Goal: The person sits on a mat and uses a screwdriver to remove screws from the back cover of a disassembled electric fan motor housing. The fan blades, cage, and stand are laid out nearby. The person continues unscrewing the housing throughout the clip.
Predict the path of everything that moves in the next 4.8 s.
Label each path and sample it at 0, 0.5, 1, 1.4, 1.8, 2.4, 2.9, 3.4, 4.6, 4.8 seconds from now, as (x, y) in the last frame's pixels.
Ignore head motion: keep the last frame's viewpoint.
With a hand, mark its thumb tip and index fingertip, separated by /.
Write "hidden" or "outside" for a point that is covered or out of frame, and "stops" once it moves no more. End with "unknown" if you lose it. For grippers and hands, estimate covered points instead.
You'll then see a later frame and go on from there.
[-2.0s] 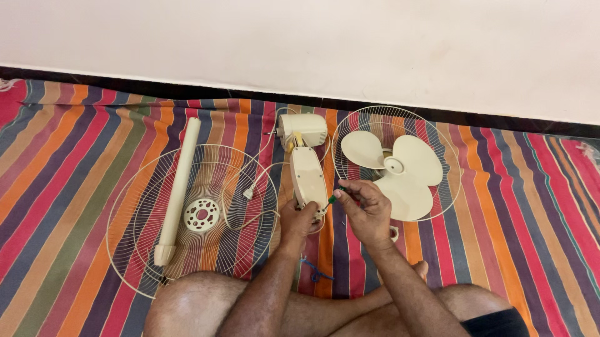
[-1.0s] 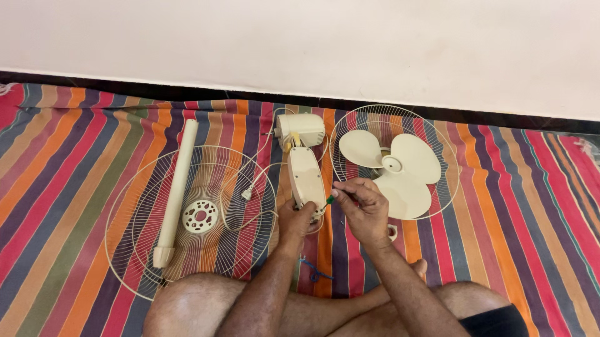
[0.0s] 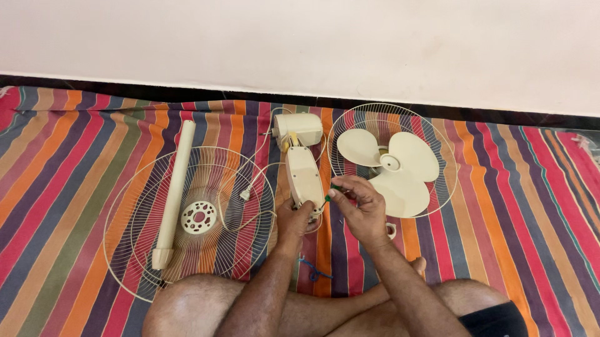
green-handled screwdriver: (328, 198) (330, 195) (331, 196) (331, 195) (330, 197) (331, 196) (333, 194) (342, 202) hidden hidden
right hand: (333, 194)/(333, 183) (337, 189)/(337, 179) (335, 190)/(336, 181) (340, 189)/(338, 177) (335, 191)/(336, 181) (339, 188)/(340, 177) (340, 188)/(340, 176) (331, 201)/(329, 196) (320, 216)/(326, 202) (322, 215)/(325, 201)

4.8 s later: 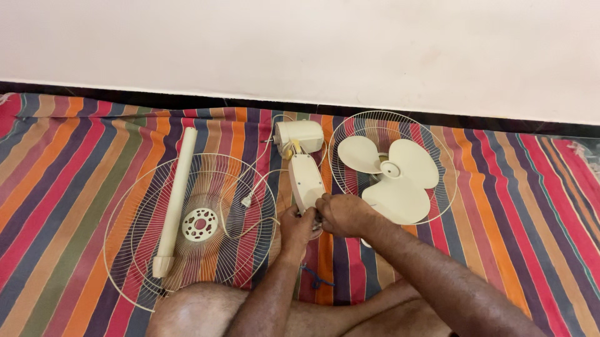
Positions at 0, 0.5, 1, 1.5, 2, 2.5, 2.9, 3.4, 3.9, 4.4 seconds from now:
green-handled screwdriver: hidden hidden (351, 191) (338, 195) (338, 196) (334, 198) stops
right hand: (324, 221)/(327, 208) (342, 200)/(337, 197) (360, 182)/(357, 170) (346, 187)/(345, 174) (348, 186)/(347, 173) (341, 191)/(339, 178) (336, 192)/(336, 179) (335, 193)/(335, 182) (339, 190)/(339, 178) (339, 190)/(339, 181)

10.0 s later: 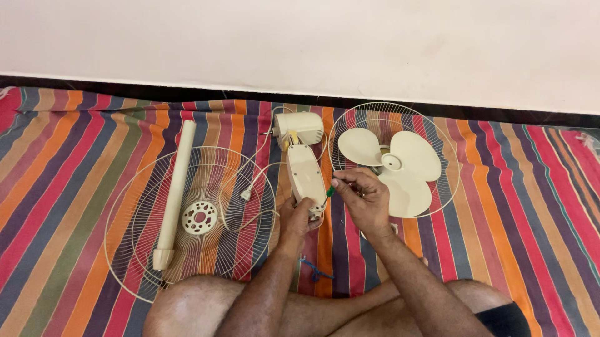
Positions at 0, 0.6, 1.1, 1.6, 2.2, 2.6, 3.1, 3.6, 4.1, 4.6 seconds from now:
green-handled screwdriver: (330, 192) (331, 191) (331, 191) (331, 194) (332, 191) (332, 191) (333, 191) (353, 186) (333, 205) hidden
right hand: (335, 184)/(335, 176) (339, 183)/(336, 172) (336, 184)/(337, 173) (334, 185)/(335, 178) (338, 185)/(336, 175) (341, 183)/(336, 173) (340, 184)/(336, 171) (358, 175)/(349, 165) (329, 210)/(329, 207) (320, 211)/(330, 200)

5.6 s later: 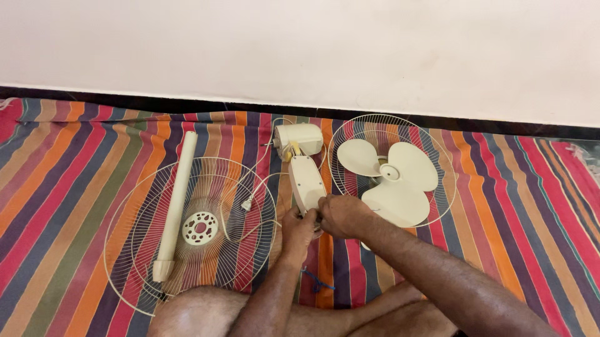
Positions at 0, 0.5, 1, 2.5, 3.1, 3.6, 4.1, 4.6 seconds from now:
green-handled screwdriver: hidden hidden hidden (358, 246) (349, 255) (348, 208) (343, 201) (341, 203)
cream fan motor housing: (305, 176) (305, 176) (305, 178) (306, 179) (305, 191) (309, 202) stops
left hand: (314, 211)/(317, 208) (312, 209)/(317, 209) (312, 210)/(317, 209) (313, 213)/(313, 210) (313, 216)/(308, 211) (313, 234)/(305, 225) (309, 232)/(306, 222) (309, 234)/(302, 225)
right hand: (323, 222)/(329, 212) (330, 224)/(329, 209) (326, 220)/(333, 214) (331, 222)/(328, 219) (324, 239)/(321, 238) (351, 200)/(348, 187) (349, 197)/(347, 187) (346, 199)/(345, 189)

